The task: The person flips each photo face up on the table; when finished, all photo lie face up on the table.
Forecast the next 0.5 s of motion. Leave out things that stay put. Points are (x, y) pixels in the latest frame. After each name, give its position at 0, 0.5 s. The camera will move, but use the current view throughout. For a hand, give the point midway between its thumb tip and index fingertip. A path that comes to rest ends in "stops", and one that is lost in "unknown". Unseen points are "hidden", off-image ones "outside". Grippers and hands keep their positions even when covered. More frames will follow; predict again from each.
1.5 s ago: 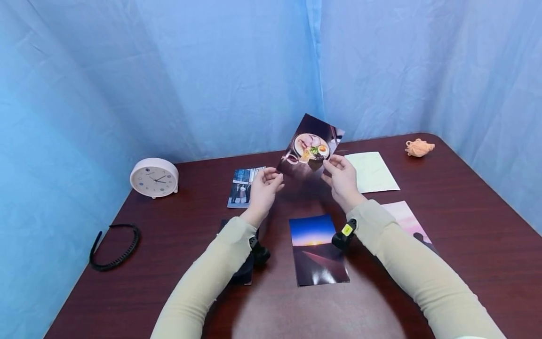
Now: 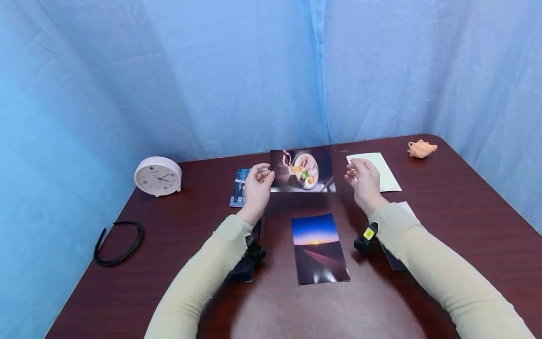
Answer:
ramen bowl photo: (302, 170) (297, 194)
right hand: (354, 160) (337, 165)

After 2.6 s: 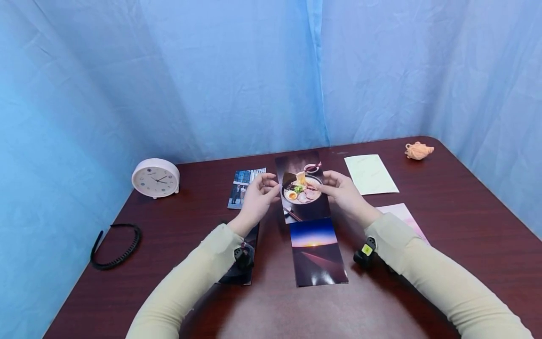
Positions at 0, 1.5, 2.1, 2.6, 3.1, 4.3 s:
ramen bowl photo: (302, 188) (300, 173) (303, 174) (305, 178) (306, 184) (307, 185)
left hand: (283, 181) (287, 175) (291, 178) (294, 184) (295, 189) (295, 190)

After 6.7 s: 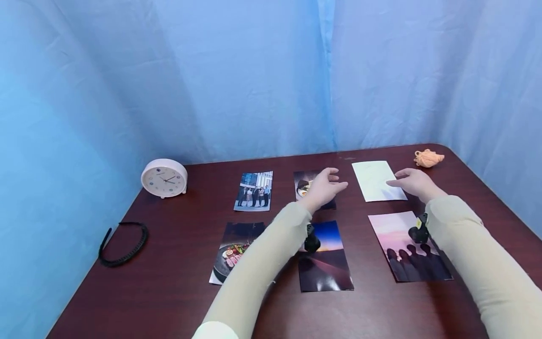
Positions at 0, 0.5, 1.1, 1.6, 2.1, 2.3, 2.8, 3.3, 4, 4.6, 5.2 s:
family portrait photo: (378, 180) (378, 180) (367, 180) (362, 177) (362, 178) (361, 179) (362, 180) (359, 177) (375, 180) (369, 177) (370, 167)

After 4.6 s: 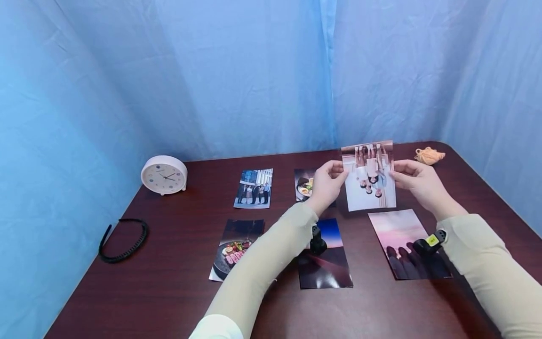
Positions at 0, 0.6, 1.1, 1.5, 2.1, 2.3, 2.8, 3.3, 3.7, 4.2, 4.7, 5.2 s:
family portrait photo: (369, 175) (370, 166) (369, 154) (362, 150) (354, 156) (348, 157) (344, 180) (339, 188) (342, 188) (351, 176) (363, 164) (367, 163)
left hand: (351, 168) (342, 168) (338, 170) (339, 169) (332, 167) (327, 165) (320, 162) (322, 162) (325, 159) (329, 161) (345, 170) (351, 174)
right hand: (392, 169) (392, 166) (387, 163) (374, 165) (374, 168) (388, 167) (390, 165) (363, 178) (363, 181) (372, 173) (385, 163) (389, 162)

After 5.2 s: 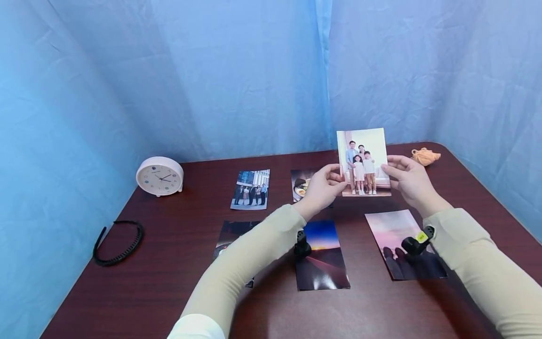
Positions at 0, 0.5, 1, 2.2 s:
family portrait photo: (363, 163) (361, 162) (363, 167) (366, 182)
left hand: (348, 174) (349, 172) (351, 179) (355, 199)
right hand: (385, 162) (384, 171) (382, 174) (386, 188)

